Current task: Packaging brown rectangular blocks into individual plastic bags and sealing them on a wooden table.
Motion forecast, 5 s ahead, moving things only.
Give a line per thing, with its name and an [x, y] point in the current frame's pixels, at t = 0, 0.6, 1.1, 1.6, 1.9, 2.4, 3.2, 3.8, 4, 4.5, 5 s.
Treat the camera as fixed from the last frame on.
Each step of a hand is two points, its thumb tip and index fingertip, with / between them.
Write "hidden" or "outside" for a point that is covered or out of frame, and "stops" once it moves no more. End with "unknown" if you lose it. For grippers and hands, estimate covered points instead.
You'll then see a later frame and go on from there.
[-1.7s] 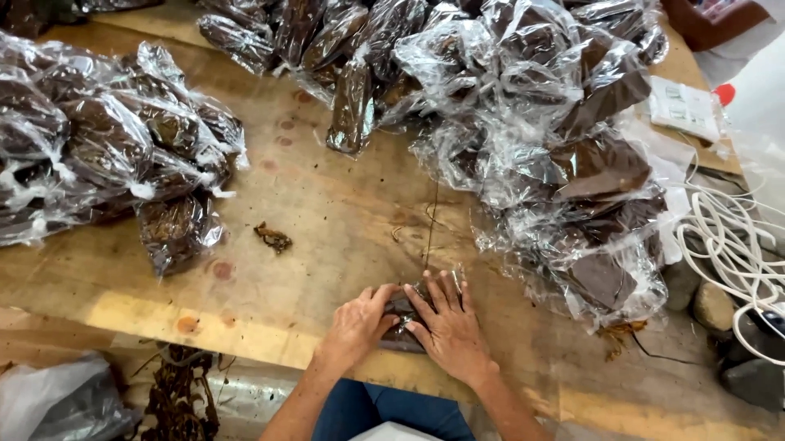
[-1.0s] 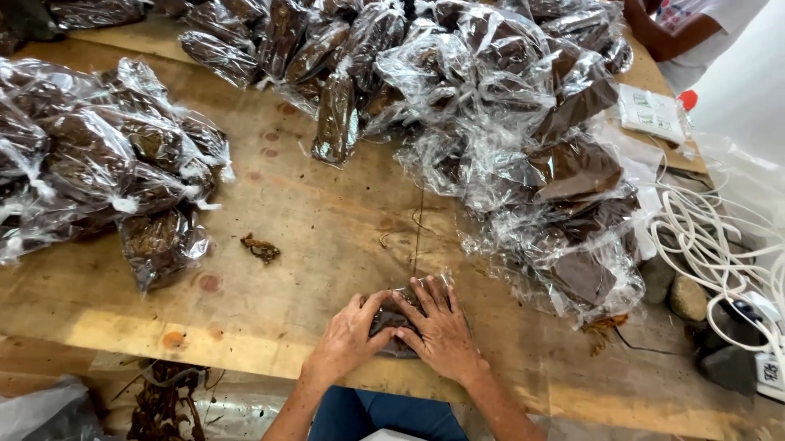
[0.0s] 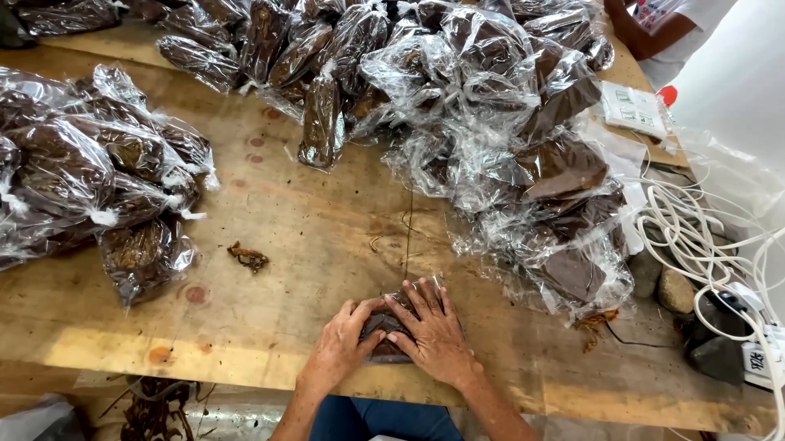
brown block in clear plastic bag: [395, 330] [402, 334] outside hidden hidden hidden hidden hidden hidden hidden [39, 115]
brown block in clear plastic bag: [558, 169] [558, 169] [558, 169] [558, 169] [558, 169] [576, 177] [422, 327] [397, 329] [401, 331] [394, 328] [427, 322]
left hand: [382, 329]/[384, 301] [376, 327]/[379, 316] [24, 123]/outside [229, 281]/[223, 265] [320, 339]/[323, 327] [329, 372]/[339, 355] [404, 355]/[400, 330] [373, 361]/[372, 337] [374, 365]/[376, 340] [359, 361]/[358, 336] [394, 352]/[372, 287]
right hand: [392, 334]/[388, 295] [424, 320]/[431, 277] [506, 322]/[521, 294] [504, 322]/[505, 307] [562, 256]/[567, 245] [551, 191]/[553, 158] [459, 298]/[459, 275] [569, 254]/[564, 246] [492, 288]/[515, 242] [595, 268]/[572, 253] [472, 281]/[447, 286]

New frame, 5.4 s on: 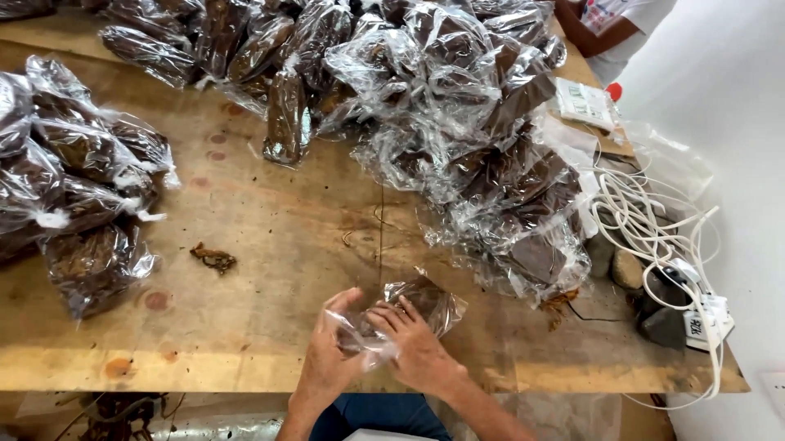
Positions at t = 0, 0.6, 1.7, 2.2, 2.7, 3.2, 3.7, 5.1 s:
brown block in clear plastic bag: [420, 312] [413, 304] [419, 320] [422, 321] [425, 316] [389, 322] [393, 316] [395, 326]
left hand: [385, 351]/[360, 293] [304, 341]/[309, 332] [347, 351]/[317, 370] [333, 347]/[311, 373] [337, 351]/[312, 377] [318, 343]/[304, 303] [408, 355]/[382, 303] [361, 347]/[342, 311]
right hand: [375, 348]/[368, 316] [363, 331]/[359, 328] [343, 367]/[339, 337] [355, 353]/[365, 353] [355, 346]/[365, 339] [401, 312]/[391, 284] [386, 324]/[378, 292] [392, 330]/[386, 295]

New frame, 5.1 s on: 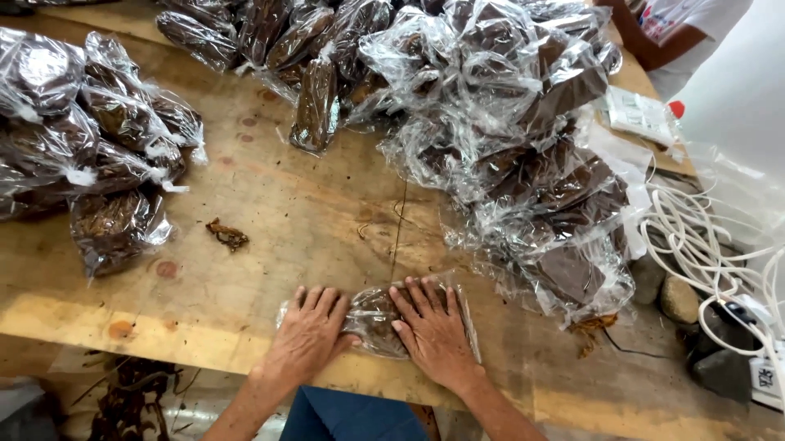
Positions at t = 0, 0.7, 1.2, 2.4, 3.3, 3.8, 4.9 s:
brown block in clear plastic bag: [399, 321] [422, 317] [439, 318] [436, 344] [447, 324] [450, 319] [378, 250]
left hand: [362, 339]/[347, 299] [333, 348]/[309, 350] [350, 362]/[323, 358] [370, 360]/[388, 308] [343, 333]/[331, 334] [368, 356]/[388, 326] [398, 337]/[404, 349]
right hand: [396, 325]/[393, 287] [398, 321]/[391, 288] [346, 360]/[356, 341] [379, 341]/[367, 333] [369, 335]/[365, 342] [379, 331]/[365, 333] [409, 291]/[402, 289]

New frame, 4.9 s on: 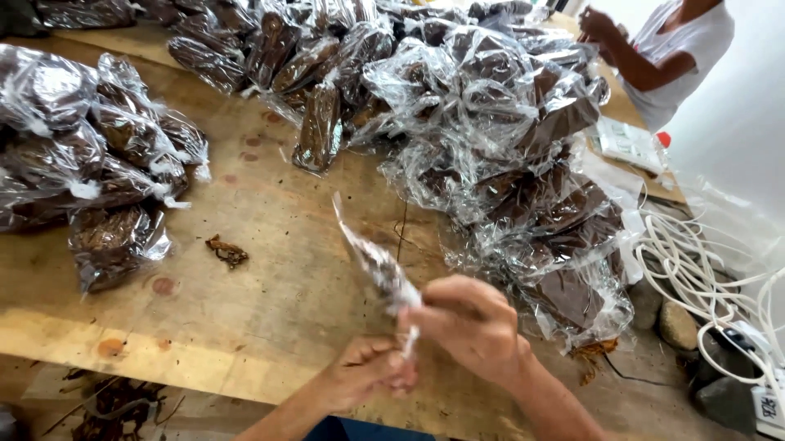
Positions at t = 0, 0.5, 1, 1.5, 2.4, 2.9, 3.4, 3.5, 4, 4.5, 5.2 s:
brown block in clear plastic bag: [383, 272] [433, 420] [411, 326] [388, 309] [375, 322] [332, 309] [295, 313] [292, 315] [286, 300] outside hidden
left hand: [401, 364]/[406, 377] [419, 359]/[424, 357] [425, 277]/[433, 261] [428, 282]/[421, 272] [403, 288]/[407, 280] [303, 302]/[303, 297] [215, 320]/[213, 314] [266, 314]/[246, 284] [296, 312]/[300, 287] [65, 125]/outside [332, 355]/[333, 300]
right hand: [416, 314]/[409, 312] [421, 389]/[415, 386] [431, 280]/[428, 261] [434, 270]/[430, 261] [414, 290]/[410, 291] [332, 315]/[344, 265] [301, 369]/[295, 309] [301, 375]/[295, 311] [440, 330]/[427, 320] [480, 331]/[475, 320] [529, 300]/[545, 279]

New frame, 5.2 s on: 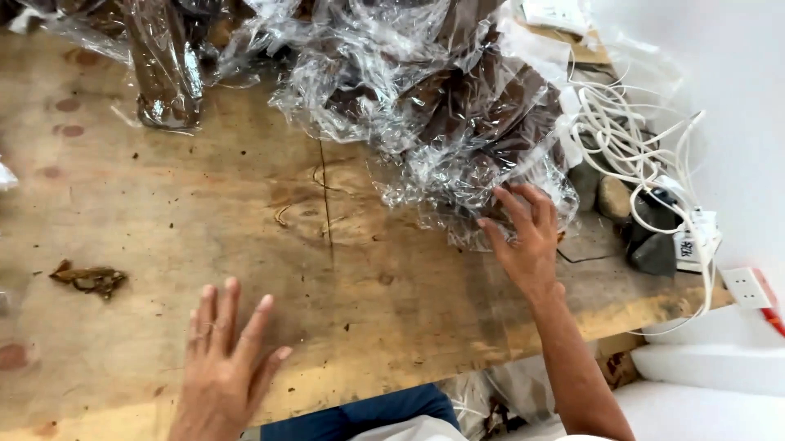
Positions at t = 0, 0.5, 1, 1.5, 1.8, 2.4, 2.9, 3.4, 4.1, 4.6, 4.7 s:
dark brown block in clear plastic bag: [521, 196] [524, 179] [366, 335] [355, 337] [305, 352] [313, 349] [316, 347] [328, 339] [417, 318] stops
left hand: [282, 352]/[260, 295] [278, 341]/[258, 303] [358, 398]/[288, 266] [354, 436]/[370, 396] outside outside/[399, 417] [355, 395]/[358, 325] [322, 393]/[320, 324] [343, 379]/[345, 340] [291, 368]/[287, 381] [290, 371]/[287, 381]
right hand: [482, 217]/[496, 191] [612, 139]/[606, 142] [426, 312]/[416, 307] [363, 391]/[331, 355] [335, 397]/[283, 385] outside/[296, 440] outside/[305, 440] [339, 431]/[340, 420] [322, 376]/[311, 345] [342, 374]/[312, 330] [343, 372]/[314, 332]

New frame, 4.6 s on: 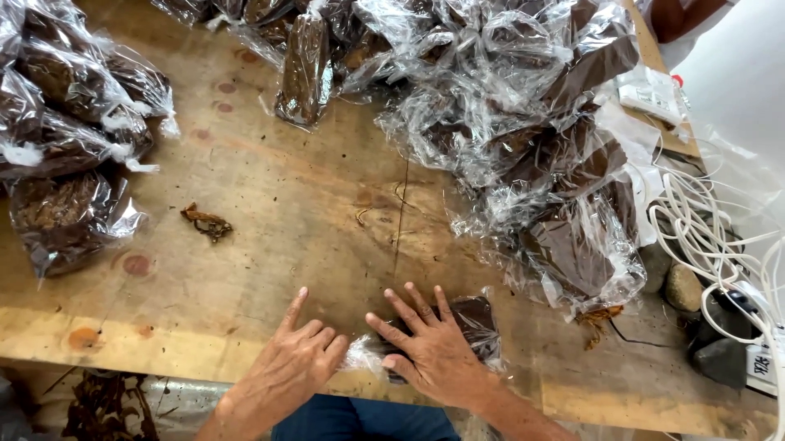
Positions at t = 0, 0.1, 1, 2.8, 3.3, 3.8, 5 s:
dark brown block in clear plastic bag: [456, 333] [457, 333] [459, 338] hidden [473, 330] stops
left hand: [336, 344]/[329, 355] [333, 348]/[328, 356] [377, 402]/[360, 340] unknown

